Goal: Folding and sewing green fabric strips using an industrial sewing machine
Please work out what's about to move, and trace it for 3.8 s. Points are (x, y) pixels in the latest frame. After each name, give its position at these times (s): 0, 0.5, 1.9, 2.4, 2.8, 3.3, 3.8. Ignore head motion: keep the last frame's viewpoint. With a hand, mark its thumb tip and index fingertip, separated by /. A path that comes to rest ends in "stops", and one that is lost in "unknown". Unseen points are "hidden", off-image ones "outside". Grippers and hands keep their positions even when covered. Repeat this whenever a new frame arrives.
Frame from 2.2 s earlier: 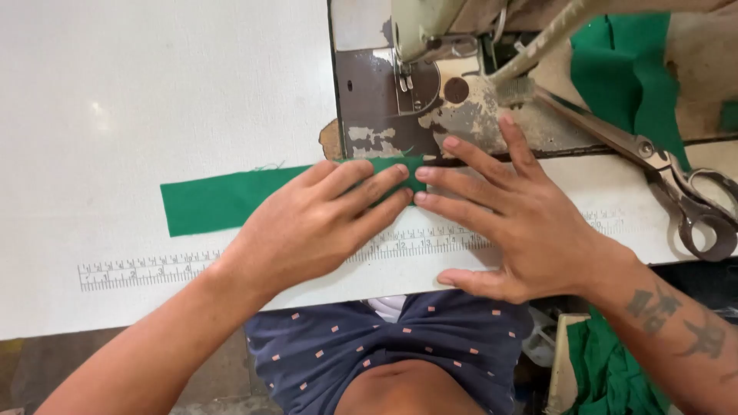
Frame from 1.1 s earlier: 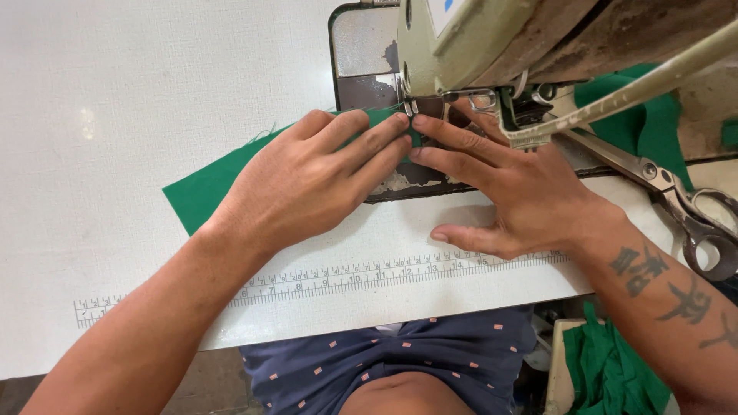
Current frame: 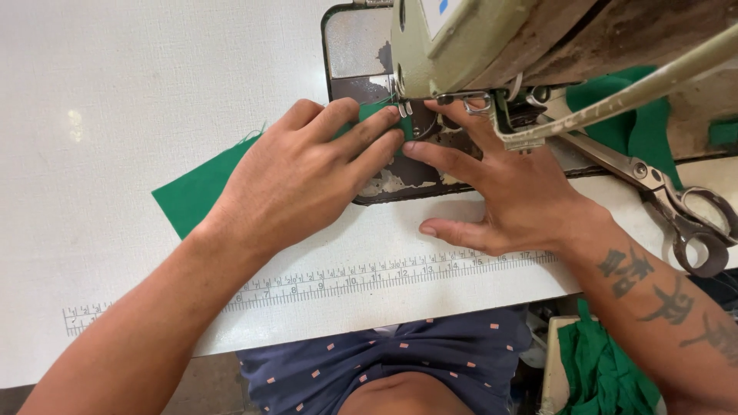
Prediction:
green fabric strip: (223, 179) (242, 170) (228, 177) (225, 182) (213, 181) (213, 176) (185, 167)
left hand: (363, 149)/(391, 133) (377, 165)/(394, 139) (372, 170)/(394, 151) (363, 164)/(390, 154) (351, 154)/(390, 145) (341, 158)/(398, 139) (356, 144)/(397, 113)
right hand: (426, 230)/(408, 150) (421, 220)/(408, 153) (419, 208)/(406, 158) (448, 81)/(459, 17) (527, 64)/(456, 82) (415, 186)/(411, 154) outside

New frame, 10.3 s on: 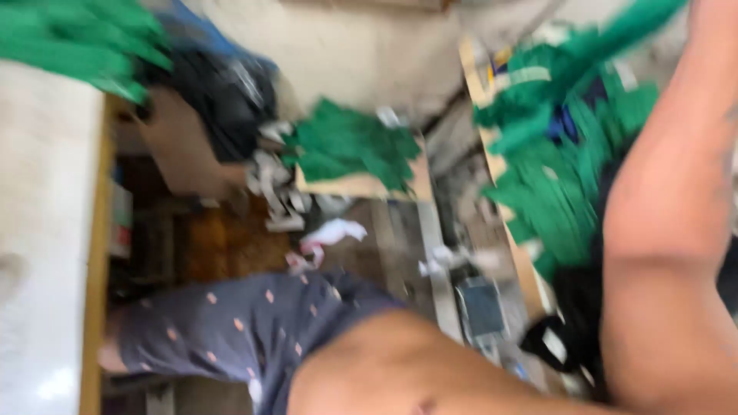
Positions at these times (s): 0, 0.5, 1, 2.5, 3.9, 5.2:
stack of green fabric strips: hidden (147, 394) outside outside stops

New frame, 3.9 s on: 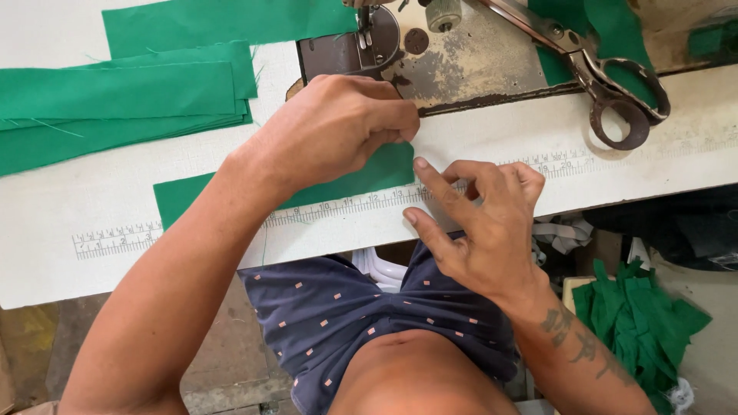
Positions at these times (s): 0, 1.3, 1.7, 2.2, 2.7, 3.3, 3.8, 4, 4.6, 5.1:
green fabric strip: (300, 194) (260, 196) (214, 156) (211, 120) (207, 123) (328, 52) stops
left hand: (399, 126)/(398, 134) (371, 184)/(382, 162) (341, 147)/(368, 124) (333, 91)/(354, 64) (325, 86)/(355, 65) (317, 79)/(355, 54) (312, 71)/(355, 44) (317, 70)/(356, 41) (320, 81)/(354, 50) (317, 82)/(348, 46)
right hand: (409, 209)/(416, 165) (419, 253)/(395, 172) (407, 224)/(374, 133) (390, 163)/(366, 90) (390, 160)/(368, 88) (393, 155)/(372, 77) (391, 157)/(369, 76) (387, 153)/(368, 74) (391, 147)/(365, 66) (389, 145)/(362, 67)

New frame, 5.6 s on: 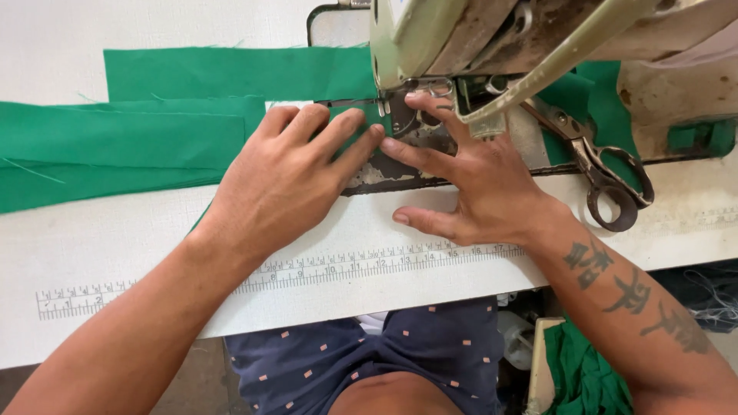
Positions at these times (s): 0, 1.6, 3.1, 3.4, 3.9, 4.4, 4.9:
green fabric strip: (357, 119) (347, 40) stops
green fabric strip: hidden hidden (267, 226) (239, 228) (237, 226) (246, 229) (248, 221)
left hand: (343, 150)/(373, 127) (172, 99)/(163, 83) (386, 197)/(440, 180) (411, 183)/(421, 194) (398, 187)/(411, 190) (395, 201)/(404, 192) (376, 229)/(389, 218)
right hand: (400, 212)/(382, 141) (355, 237)/(345, 188) (436, 226)/(469, 194) (435, 237)/(472, 200) (408, 260)/(420, 227) (403, 302)/(413, 230) (399, 309)/(398, 216)

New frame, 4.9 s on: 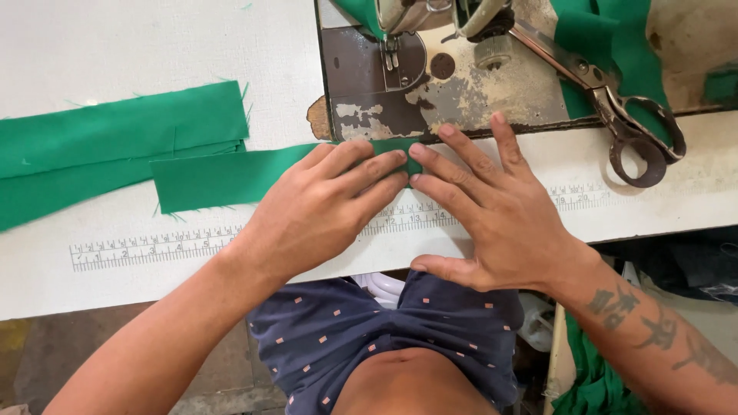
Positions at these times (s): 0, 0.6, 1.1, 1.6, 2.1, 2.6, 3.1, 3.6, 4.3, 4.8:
green fabric strip: (259, 175) (236, 147) (232, 147) (358, 68) (355, 67) (363, 59) (357, 21) (358, 15) stops
green fabric strip: hidden hidden hidden hidden hidden hidden hidden (114, 135) (238, 213) (284, 204)
left hand: (384, 185)/(398, 174) (366, 119)/(391, 92) (365, 120)/(381, 105) (359, 97)/(376, 87) (362, 105)/(380, 83) (349, 99)/(371, 88) (344, 84)/(370, 54) (181, 152)/(155, 139) (363, 176)/(331, 186) (425, 153)/(462, 128)
right hand: (409, 266)/(407, 172) (403, 195)/(401, 114) (405, 200)/(397, 119) (406, 181)/(401, 101) (406, 169)/(393, 97) (403, 148)/(393, 92) (404, 150)/(403, 70) (266, 197)/(263, 162) (457, 173)/(464, 164) (455, 192)/(504, 167)

